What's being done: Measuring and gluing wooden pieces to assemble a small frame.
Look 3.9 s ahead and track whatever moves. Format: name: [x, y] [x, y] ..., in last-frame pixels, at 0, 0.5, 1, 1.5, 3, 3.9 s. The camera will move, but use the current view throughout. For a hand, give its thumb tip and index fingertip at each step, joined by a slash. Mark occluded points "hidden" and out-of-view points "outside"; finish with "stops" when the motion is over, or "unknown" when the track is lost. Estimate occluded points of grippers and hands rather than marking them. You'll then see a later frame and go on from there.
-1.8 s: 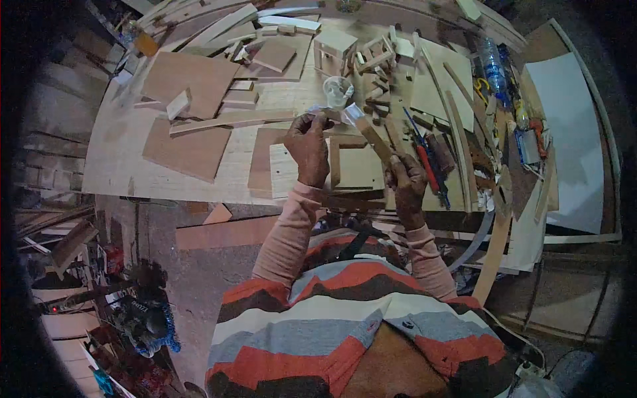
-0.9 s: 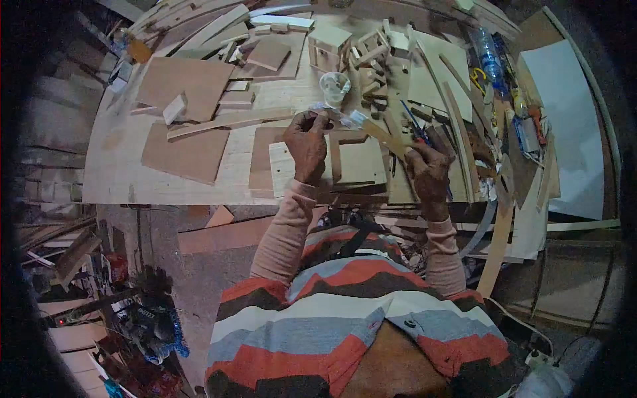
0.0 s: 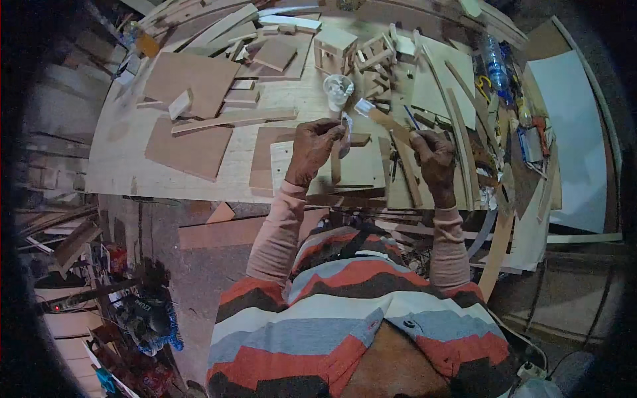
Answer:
wooden glue spreader stick: [386, 121] [375, 132] [376, 137] [375, 144] [336, 73] [320, 77]
short mitered wood piece: [344, 134] [341, 128] [338, 126] [338, 123] [309, 149] [339, 141]
left hand: [340, 128]/[341, 128] [337, 122]/[337, 120] [331, 124]/[331, 119] [328, 117]/[329, 116] [302, 147]/[303, 142] [330, 138]/[330, 133]
right hand: [412, 135]/[410, 134] [409, 137]/[407, 140] [405, 145]/[403, 148] [405, 147]/[402, 151] [334, 66]/[331, 60] [359, 135]/[353, 122]

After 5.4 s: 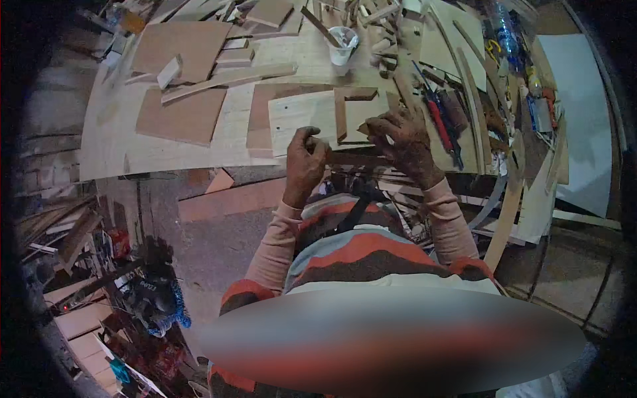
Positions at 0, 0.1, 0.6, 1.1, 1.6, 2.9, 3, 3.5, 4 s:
short mitered wood piece: [367, 129] [370, 132] [366, 138] [352, 138] [348, 138] [359, 139] stops
left hand: [324, 139]/[317, 131] [331, 146]/[324, 135] [335, 148]/[328, 133] [340, 148]/[334, 139] stops
right hand: [376, 135]/[375, 123] [376, 138]/[374, 125] [377, 144]/[374, 129] [364, 149]/[362, 135] [354, 151]/[357, 138] [385, 146]/[388, 138] [384, 145]/[387, 138] [385, 146]/[386, 139] [382, 145]/[383, 133]

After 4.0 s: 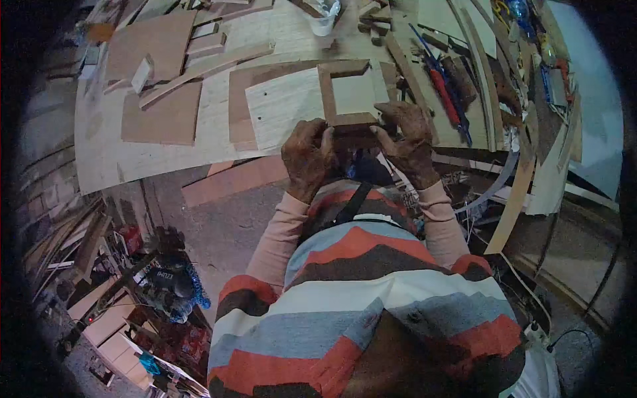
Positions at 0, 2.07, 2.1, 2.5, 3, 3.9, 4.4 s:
left hand: [329, 131]/[324, 125] [347, 126]/[355, 113] [346, 126]/[354, 113] [347, 129]/[357, 111] [348, 126]/[356, 107] [334, 79]/[321, 49] [335, 81]/[318, 52]
right hand: [379, 124]/[379, 110] [382, 114]/[383, 103] [381, 114]/[382, 103] [377, 114]/[382, 107] [376, 113]/[380, 103] [367, 111]/[379, 81] [358, 97]/[366, 72]

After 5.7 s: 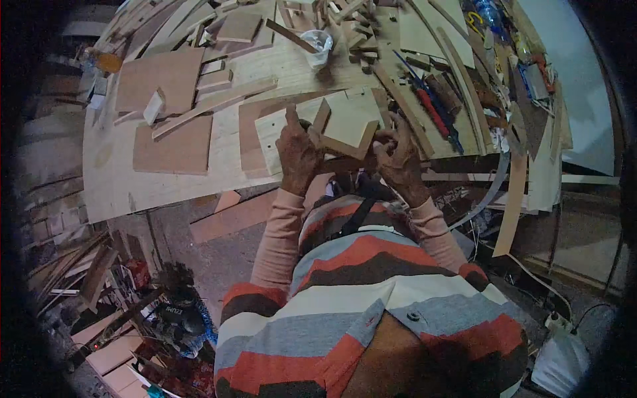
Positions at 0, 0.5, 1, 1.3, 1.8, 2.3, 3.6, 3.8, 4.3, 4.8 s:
short mitered wood piece: [367, 138] [369, 129] [370, 128] [370, 125] [369, 128] [370, 127] [367, 138] stops
long mitered wood strip: [404, 109] [404, 109] [404, 109] [404, 109] [400, 101] [401, 101] [364, 115] [364, 115] [372, 105] [367, 111]
left hand: [313, 131]/[296, 108] [319, 150]/[307, 128] [364, 162]/[364, 141] [368, 159]/[365, 138] [339, 136]/[327, 114] [331, 131]/[304, 110] [327, 126]/[304, 111] stops
right hand: [379, 145]/[391, 115] [391, 137]/[397, 117] [384, 136]/[391, 118] [379, 141]/[386, 123] [413, 129]/[419, 110] [417, 125]/[419, 110] [401, 131]/[393, 118] [401, 131]/[392, 120] [408, 119]/[400, 106] [404, 126]/[397, 112]

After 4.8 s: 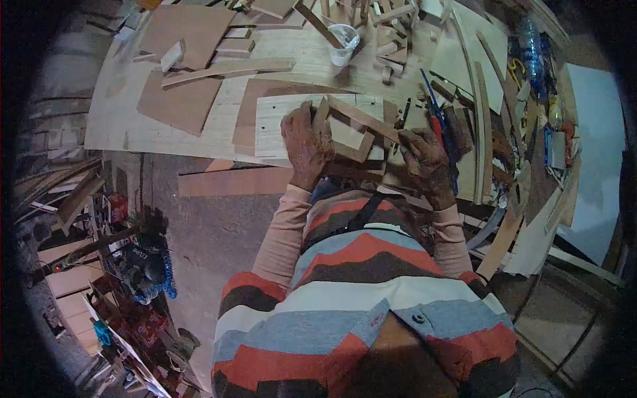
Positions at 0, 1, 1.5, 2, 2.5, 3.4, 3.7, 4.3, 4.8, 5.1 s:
left hand: [327, 124]/[311, 102] [327, 127]/[311, 102] [328, 127]/[310, 102] [329, 125]/[310, 102] [351, 134]/[340, 114] [348, 136]/[343, 115] [348, 135]/[341, 113] [350, 132]/[343, 112] [351, 133]/[346, 113] [354, 135]/[346, 111]
right hand: [407, 149]/[404, 133] [406, 148]/[404, 133] [404, 148]/[402, 134] [404, 149]/[400, 132] [404, 150]/[400, 134] [407, 149]/[404, 131] [409, 145]/[407, 128] [410, 141]/[409, 124] [399, 142]/[392, 123] [401, 141]/[394, 120]

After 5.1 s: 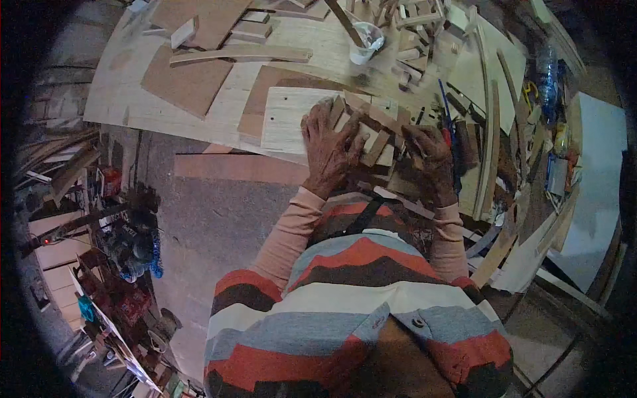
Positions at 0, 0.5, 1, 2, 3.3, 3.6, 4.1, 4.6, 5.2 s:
small wooden frame with plywood panel: [364, 134] [364, 134] [364, 135] [361, 132] [356, 135] [357, 135] [389, 142] stops
long mitered wood strip: [384, 119] [383, 119] [383, 119] [392, 117] [383, 122] [384, 121] [395, 116] [395, 99] [305, 126]
left hand: [365, 137]/[360, 112] [366, 136]/[356, 110] [366, 137]/[358, 110] [366, 135]/[330, 99] [364, 135]/[329, 100] [363, 132]/[328, 98] [386, 118]/[371, 98] [400, 73]/[404, 80] [273, 82]/[282, 81]
right hand: [410, 149]/[407, 127] [414, 142]/[407, 126] [415, 141]/[407, 124] [417, 142]/[415, 125] [413, 144]/[408, 129] [413, 141]/[408, 129] [417, 144]/[406, 136] [432, 152]/[432, 149] [427, 151]/[422, 154]

